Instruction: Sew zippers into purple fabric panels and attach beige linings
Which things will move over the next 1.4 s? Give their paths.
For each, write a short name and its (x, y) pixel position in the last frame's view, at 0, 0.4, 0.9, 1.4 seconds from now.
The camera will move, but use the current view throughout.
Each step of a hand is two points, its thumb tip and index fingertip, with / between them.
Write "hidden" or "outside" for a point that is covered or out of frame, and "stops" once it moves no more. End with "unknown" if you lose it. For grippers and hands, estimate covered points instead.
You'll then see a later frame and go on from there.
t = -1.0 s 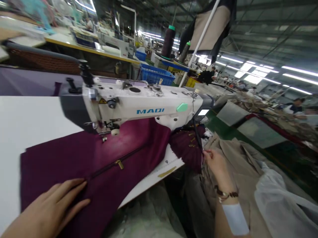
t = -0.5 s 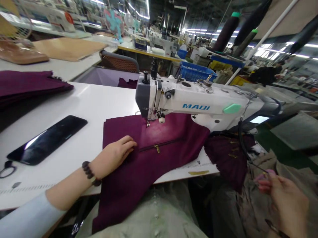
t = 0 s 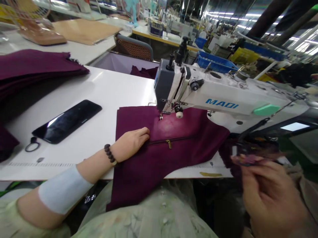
pink thread snips: (247, 160) (183, 157) (174, 151) (154, 142)
right hand: (234, 170)/(234, 169) (196, 156)/(186, 147) (181, 152)/(174, 144) (157, 144)/(157, 141)

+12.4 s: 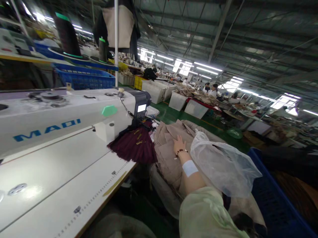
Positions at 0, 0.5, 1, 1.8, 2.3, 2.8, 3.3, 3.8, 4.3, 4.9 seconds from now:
beige lining piece: (171, 142) (161, 114) (76, 210) outside outside outside outside outside (49, 221) (19, 235)
right hand: (172, 144)/(173, 140) (183, 118)/(178, 116) (103, 158)/(97, 161) outside (45, 237)/(58, 236) (54, 230)/(65, 224) outside outside outside outside

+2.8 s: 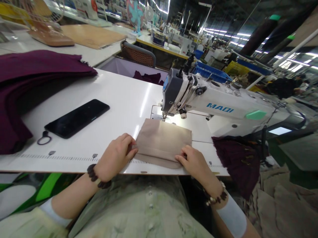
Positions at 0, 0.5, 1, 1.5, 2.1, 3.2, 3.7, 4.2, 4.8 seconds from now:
beige lining piece: (162, 143) (175, 155) (177, 161) (177, 149) (177, 145) hidden hidden hidden (181, 144)
purple zipper with brass pull: hidden hidden hidden hidden hidden hidden (244, 159) (290, 164) (165, 142)
left hand: (137, 147)/(135, 149) (150, 136)/(157, 134) (160, 137)/(163, 132) (162, 129)/(162, 122) (161, 172)/(168, 168) unknown
right hand: (178, 156)/(182, 158) (165, 165)/(162, 159) (161, 152)/(160, 137) (164, 137)/(164, 125) (165, 133)/(163, 123) (191, 172)/(182, 162) (253, 169)/(243, 157) (281, 164)/(268, 157) (169, 147)/(162, 147)

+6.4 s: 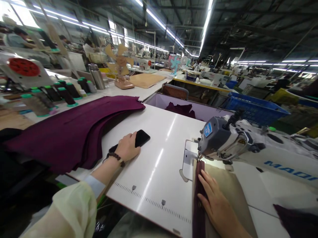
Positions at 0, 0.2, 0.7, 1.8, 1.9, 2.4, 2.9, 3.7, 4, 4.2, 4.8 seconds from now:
beige lining piece: (224, 198) (223, 196) (223, 196) (224, 214) (225, 218) (231, 232) (230, 232) (227, 214) (226, 213) (227, 210) (230, 214)
purple zipper with brass pull: (199, 198) (199, 199) (199, 200) (199, 203) (200, 206) (204, 220) (204, 221) (203, 203) (203, 202) (203, 200) (207, 204)
left hand: (138, 146)/(137, 133) (138, 147)/(136, 133) (135, 140)/(133, 129) (153, 157)/(153, 142) (170, 170)/(175, 158) (196, 188)/(200, 183) (196, 187)/(200, 181) (197, 178)/(201, 170) (198, 177)/(201, 169) (198, 196)/(203, 188) outside
right hand: (200, 193)/(199, 176) (200, 193)/(198, 176) (200, 194)/(197, 176) (201, 193)/(198, 174) (201, 197)/(198, 176) (205, 204)/(200, 183) (204, 204)/(199, 182) (204, 189)/(200, 171) (204, 189)/(200, 170) (204, 188)/(201, 171) (205, 185)/(201, 170)

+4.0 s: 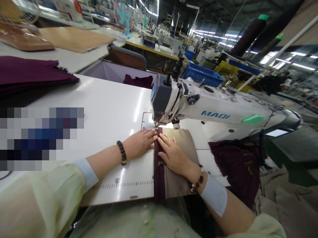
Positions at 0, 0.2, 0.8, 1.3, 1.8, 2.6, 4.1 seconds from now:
beige lining piece: (177, 163) (177, 161) (178, 164) (178, 163) (177, 164) (179, 164) (174, 146)
purple zipper with brass pull: (160, 163) (159, 162) (160, 165) (159, 163) (159, 163) (160, 164) (157, 155)
left hand: (155, 145)/(158, 138) (154, 161)/(158, 153) (163, 201)/(165, 195) (161, 202)/(165, 194) (160, 200)/(165, 194) (162, 202)/(160, 199) unknown
right hand: (160, 153)/(156, 138) (160, 152)/(157, 139) (160, 149)/(157, 138) (160, 147)/(156, 136) (160, 146)/(156, 136) (161, 146)/(155, 136) (159, 150)/(155, 138)

